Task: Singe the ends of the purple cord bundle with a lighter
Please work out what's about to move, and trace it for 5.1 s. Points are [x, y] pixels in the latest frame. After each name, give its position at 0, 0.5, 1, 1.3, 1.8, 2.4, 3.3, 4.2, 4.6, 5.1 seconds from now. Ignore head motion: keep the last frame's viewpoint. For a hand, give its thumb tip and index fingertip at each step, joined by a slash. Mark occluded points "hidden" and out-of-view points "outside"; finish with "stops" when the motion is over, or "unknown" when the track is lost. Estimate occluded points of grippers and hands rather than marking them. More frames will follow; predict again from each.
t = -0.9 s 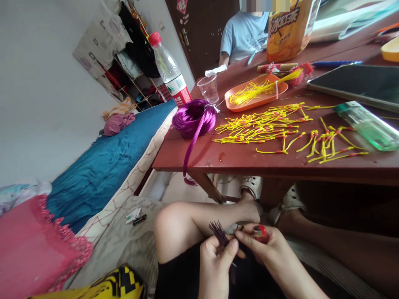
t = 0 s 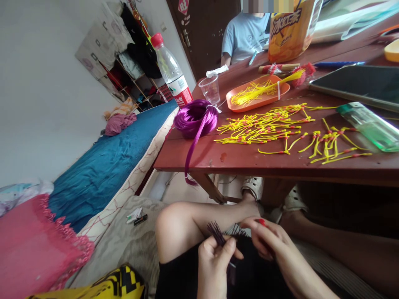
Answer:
red lighter: [261, 224] [251, 236] [250, 237] [250, 238] [251, 237] [257, 226] [263, 254] [262, 234] stops
left hand: [235, 236]/[237, 245] [233, 240]/[233, 253] [232, 240]/[232, 250] [232, 239]/[232, 251] [236, 244]/[235, 252] [231, 239]/[232, 248] [239, 245]/[242, 250] [238, 240]/[246, 259] [248, 247]/[249, 245] [238, 241]/[237, 249]
right hand: [247, 220]/[247, 237] [247, 225]/[257, 246] [249, 226]/[257, 249] [249, 228]/[254, 252] [250, 226]/[257, 250] [247, 224]/[245, 245] [237, 245]/[229, 240] [239, 237]/[240, 236] [237, 236]/[245, 252] [236, 236]/[240, 247]

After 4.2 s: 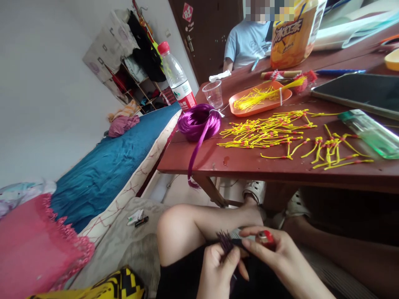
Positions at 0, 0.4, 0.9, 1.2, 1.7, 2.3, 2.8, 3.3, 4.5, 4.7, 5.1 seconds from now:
dark purple cord bundle: [228, 247] [231, 245] [225, 245] [224, 245] [220, 246] [220, 246] [221, 245] [223, 244] [224, 247] stops
red lighter: [265, 238] [267, 239] [266, 240] [265, 240] [254, 241] [254, 242] [257, 236] [264, 242] [256, 238] stops
left hand: [242, 243]/[249, 263] [252, 251]/[252, 249] [241, 244]/[240, 253] [239, 243]/[238, 252] [235, 243]/[233, 255] [234, 242]/[233, 254] [236, 243]/[234, 254] [238, 242]/[237, 246] [239, 247]/[238, 257] stops
right hand: [242, 240]/[243, 239] [240, 239]/[248, 256] [239, 239]/[243, 251] [241, 238]/[245, 251] [251, 229]/[259, 252] [253, 227]/[259, 253] [257, 224]/[257, 250] [237, 241]/[241, 253] [255, 228]/[258, 253] [253, 229]/[262, 254] [254, 228]/[259, 252]

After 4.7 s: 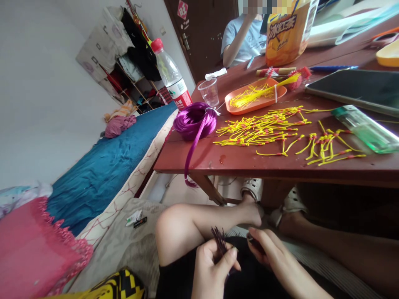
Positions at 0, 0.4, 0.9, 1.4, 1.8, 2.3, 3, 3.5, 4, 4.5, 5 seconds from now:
dark purple cord bundle: [222, 247] [222, 247] [222, 247] [216, 243] [223, 247] [218, 244] [223, 246] [221, 247] [214, 243] [215, 244] [215, 240]
red lighter: [252, 240] [252, 239] [258, 236] [256, 237] [262, 237] [266, 237] [258, 238] [259, 240] [254, 236] [252, 237] [259, 252]
left hand: [237, 246]/[235, 255] [237, 246]/[236, 256] [238, 247]/[237, 256] [230, 240]/[230, 244] [240, 246]/[240, 255] [233, 243]/[233, 248] [236, 244]/[238, 252] [235, 243]/[236, 253] [226, 236]/[227, 247] [226, 237]/[226, 246] [227, 236]/[230, 238]
right hand: [250, 227]/[259, 251] [251, 227]/[256, 250] [241, 234]/[237, 241] [236, 238]/[242, 248] [236, 238]/[236, 240] [238, 238]/[239, 242] [233, 245]/[234, 245] [233, 244]/[239, 252] [248, 225]/[251, 250] [247, 225]/[258, 250] [232, 247]/[228, 251]

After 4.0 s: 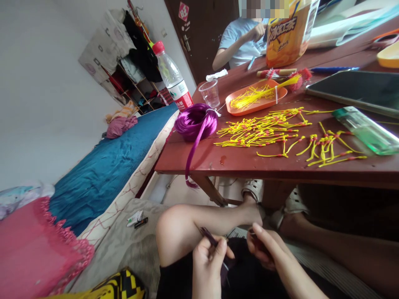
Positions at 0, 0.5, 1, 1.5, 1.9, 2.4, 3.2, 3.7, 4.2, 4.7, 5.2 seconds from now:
dark purple cord bundle: [215, 243] [215, 244] [216, 241] [226, 247] [225, 249] [226, 250] [219, 244] [231, 252] [225, 249] [222, 248] [216, 246]
red lighter: [254, 237] [253, 238] [259, 253] [257, 241] [254, 237] [251, 240] [256, 234] [254, 244] [260, 239] [262, 240] [255, 238]
left hand: [227, 237]/[227, 248] [227, 238]/[227, 247] [228, 237]/[231, 239] [240, 244]/[243, 259] [238, 245]/[243, 257] [240, 249]/[244, 262] [229, 240]/[236, 248] [247, 247]/[256, 279] [240, 247]/[244, 254] [235, 244]/[236, 253] [229, 241]/[229, 252]
right hand: [249, 226]/[252, 251] [248, 226]/[259, 251] [233, 248]/[229, 252] [235, 238]/[235, 249] [249, 223]/[262, 248] [250, 226]/[261, 251] [238, 240]/[246, 252] [233, 248]/[241, 260] [235, 240]/[246, 256] [236, 241]/[247, 256] [249, 224]/[255, 252]

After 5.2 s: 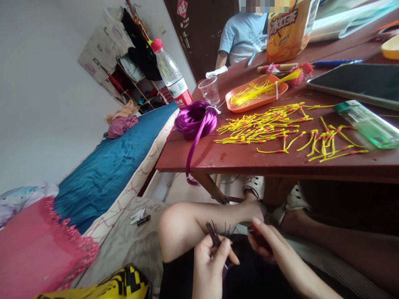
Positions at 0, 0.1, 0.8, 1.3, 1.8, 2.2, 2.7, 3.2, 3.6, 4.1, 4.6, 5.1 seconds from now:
dark purple cord bundle: [217, 242] [216, 241] [218, 241] [220, 243] [222, 244] [225, 246] [228, 249] [225, 246] [218, 250] [228, 246] [223, 243] [219, 241]
left hand: [229, 236]/[230, 247] [229, 237]/[230, 248] [231, 237]/[232, 247] [235, 240]/[234, 252] [237, 242]/[235, 254] [240, 247]/[238, 259] [243, 251]/[241, 261] [241, 247]/[244, 256] [221, 234]/[228, 238] [244, 244]/[251, 264] [237, 239]/[241, 251] [232, 236]/[234, 247]
right hand: [250, 219]/[256, 247] [248, 221]/[261, 249] [248, 225]/[258, 250] [249, 223]/[257, 245] [251, 224]/[256, 245] [248, 226]/[257, 249] [248, 224]/[256, 246] [239, 237]/[234, 243] [237, 233]/[240, 242] [233, 239]/[247, 258] [234, 240]/[251, 252] [237, 235]/[244, 248]

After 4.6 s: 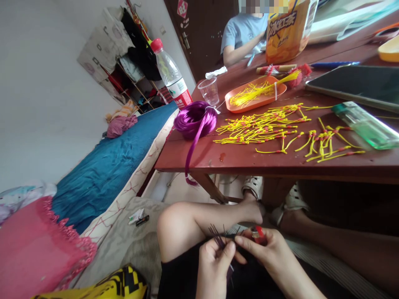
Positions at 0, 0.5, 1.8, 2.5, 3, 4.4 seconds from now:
dark purple cord bundle: [221, 243] [218, 242] [215, 241] [218, 243] [222, 246] [229, 258]
red lighter: [258, 234] [258, 233] [248, 240] [250, 236] [250, 236] [249, 243]
left hand: [236, 239]/[240, 251] [231, 236]/[233, 247] [228, 235]/[231, 245] [232, 237]/[234, 252] [237, 242]/[238, 254] [240, 269]/[243, 276]
right hand: [233, 240]/[249, 252] [235, 235]/[242, 248] [244, 226]/[257, 251] [246, 227]/[259, 249] [246, 224]/[259, 247] [247, 231]/[256, 251]

